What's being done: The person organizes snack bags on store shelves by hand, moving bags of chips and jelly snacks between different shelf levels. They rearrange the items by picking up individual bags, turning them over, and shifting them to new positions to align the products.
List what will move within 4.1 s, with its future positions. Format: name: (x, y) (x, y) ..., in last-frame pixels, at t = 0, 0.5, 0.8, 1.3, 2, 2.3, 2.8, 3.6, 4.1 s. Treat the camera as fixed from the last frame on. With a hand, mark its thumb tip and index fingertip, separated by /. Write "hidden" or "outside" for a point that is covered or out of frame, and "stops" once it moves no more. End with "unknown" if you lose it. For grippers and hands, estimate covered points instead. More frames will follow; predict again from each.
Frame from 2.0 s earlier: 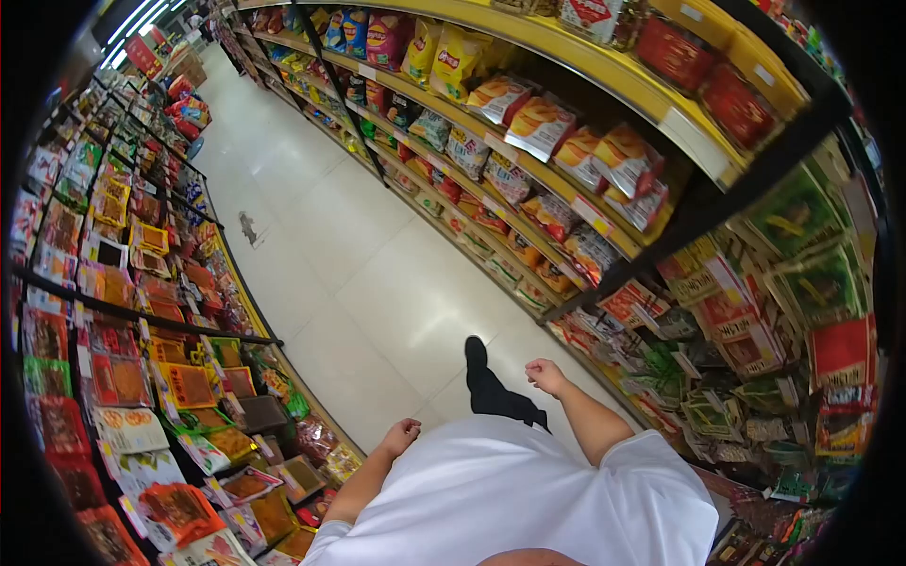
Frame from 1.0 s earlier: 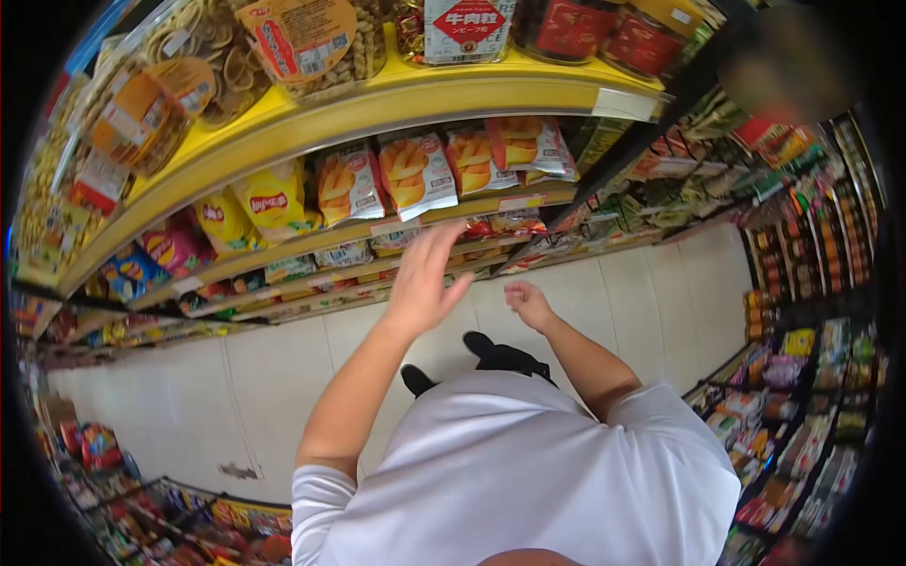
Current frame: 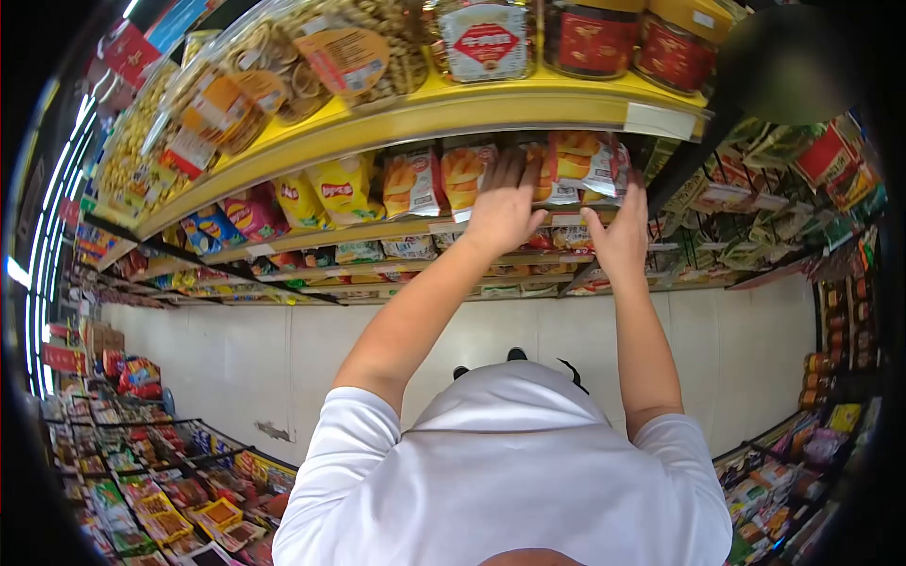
left hand: (541, 211)/(536, 160) (529, 225)/(521, 183) (468, 199)/(457, 149) (458, 195)/(434, 147) (434, 214)/(422, 186) (422, 308)/(425, 299) (343, 331)/(349, 318) (291, 247)/(270, 222) (256, 240)/(239, 227)
right hand: (590, 210)/(632, 174) (596, 200)/(615, 156) (600, 202)/(617, 161) (610, 200)/(624, 169) (531, 299)/(526, 277) (389, 215)/(400, 163) (363, 145)/(377, 139) (334, 233)/(348, 198) (265, 258)/(269, 222)

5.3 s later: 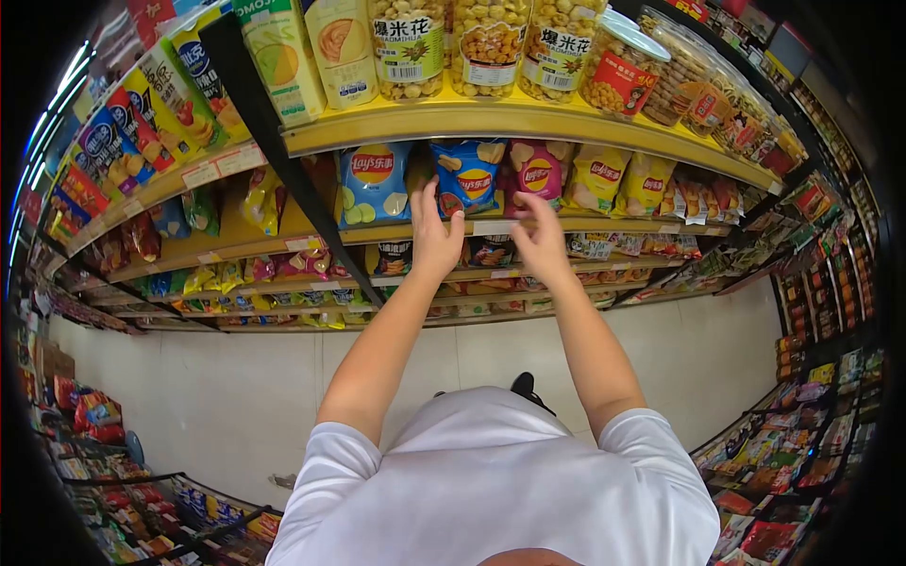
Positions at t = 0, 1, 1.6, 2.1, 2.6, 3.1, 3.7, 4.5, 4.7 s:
yellow Lay's chip bag: (263, 198) (263, 198) (263, 198) (263, 198) (263, 198) (267, 193) (288, 184) (275, 193) (272, 193)
left hand: (462, 216)/(438, 180) (401, 225)/(377, 194) (380, 225)/(353, 195) (430, 348)/(434, 339) (245, 305)/(239, 296) (262, 198)/(267, 182) (273, 183)/(267, 163) (256, 154)/(265, 141) (244, 165)/(258, 156)
right hand: (513, 225)/(521, 194) (479, 244)/(479, 209) (403, 251)/(402, 209) (452, 235)/(455, 206) (327, 310)/(312, 275) (261, 205)/(279, 188) (293, 196)/(307, 170) (286, 223)/(295, 188) (286, 236)/(293, 202)

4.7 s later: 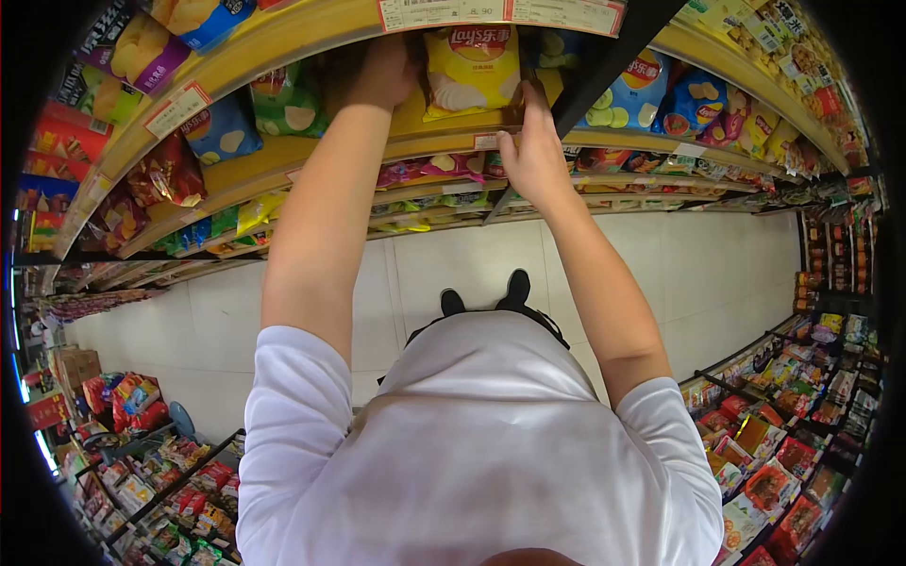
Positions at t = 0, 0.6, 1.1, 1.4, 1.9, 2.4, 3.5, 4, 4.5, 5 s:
yellow Lay's chip bag: (471, 68) (471, 64) (468, 63) (471, 67) (484, 82) (474, 80) (467, 91) stops
left hand: (415, 21)/(421, 14) (434, 55)/(429, 43) unknown
right hand: (508, 133)/(530, 87) (500, 142)/(514, 99) (496, 140)/(503, 99) (497, 139)/(504, 97) (483, 122)/(484, 85) (503, 140)/(506, 101) (483, 301)/(474, 279) (333, 149)/(349, 105) (301, 91)/(322, 72) (305, 115)/(317, 88)

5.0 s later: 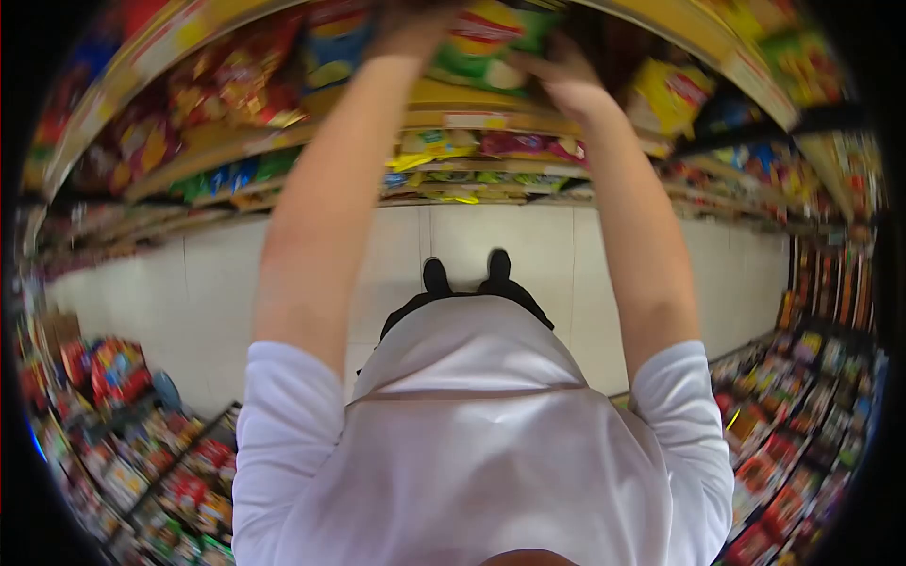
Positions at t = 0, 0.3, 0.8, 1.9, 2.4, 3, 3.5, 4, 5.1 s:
yellow Lay's chip bag: (668, 96) (668, 96) (668, 96) (668, 96) (668, 96) (668, 96) (668, 96) (666, 101) (572, 9)
green Lay's chip bag: (488, 42) (477, 41) (468, 35) hidden (470, 21) (478, 21) stops
right hand: (506, 58)/(511, 34) (505, 55)/(521, 6) (502, 23)/outside unknown

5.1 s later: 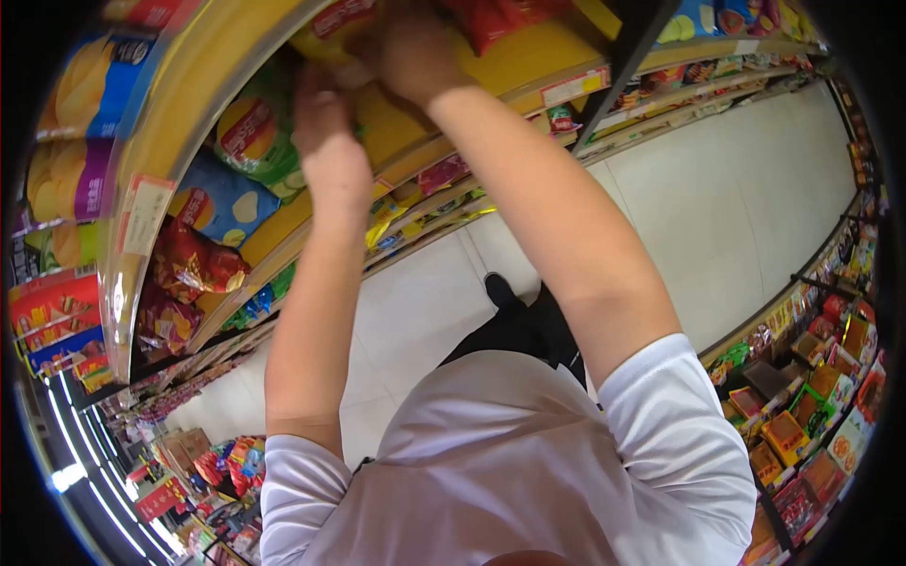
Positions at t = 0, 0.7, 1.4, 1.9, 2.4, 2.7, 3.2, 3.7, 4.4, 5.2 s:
yellow Lay's chip bag: (340, 31) (358, 53) (358, 41) stops
green Lay's chip bag: (259, 136) (259, 136) (259, 136) (259, 136) (271, 154) (276, 139) (283, 141) stops
plain red chip bag: (503, 17) (488, 23) (493, 7) (484, 1) outside stops
left hand: (309, 93)/(305, 60) (444, 103)/(436, 51) outside (397, 85)/(371, 44) (300, 214)/(262, 191) (307, 226)/(276, 191) (247, 245)/(213, 234) (213, 315)/(196, 312) (211, 297)/(194, 276) (196, 297)/(189, 282)
right hand: (354, 41)/outside (503, 14)/outside (510, 2)/outside (486, 52)/(483, 14) (323, 165)/(312, 99) (318, 152)/(309, 90) (269, 267)/(243, 230) (246, 308)/(226, 270) (203, 273)/(198, 242) (190, 254)/(172, 222)

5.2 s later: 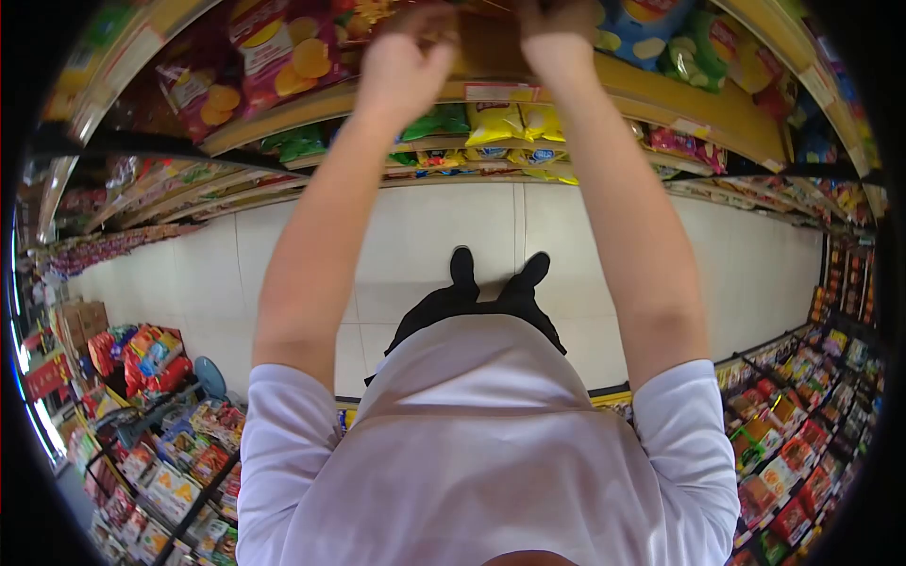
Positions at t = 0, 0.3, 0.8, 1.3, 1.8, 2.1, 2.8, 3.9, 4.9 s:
shiny red Lay's chip bag: (503, 11) (472, 12) outside hidden hidden hidden hidden hidden outside
shiny red Lay's chip bag: (371, 20) (384, 21) (379, 28) (367, 34) (465, 29) (455, 18) (530, 0) (523, 10) (511, 15)
left hand: (447, 35)/(444, 11) outside outside outside outside (429, 11)/outside outside (478, 44)/(484, 23) (404, 200)/(415, 191)
right hand: outside (488, 38)/(498, 16) (490, 15)/outside (488, 26)/outside (533, 18)/outside (502, 33)/outside (534, 31)/outside (540, 149)/(539, 106) (494, 241)/(487, 208)

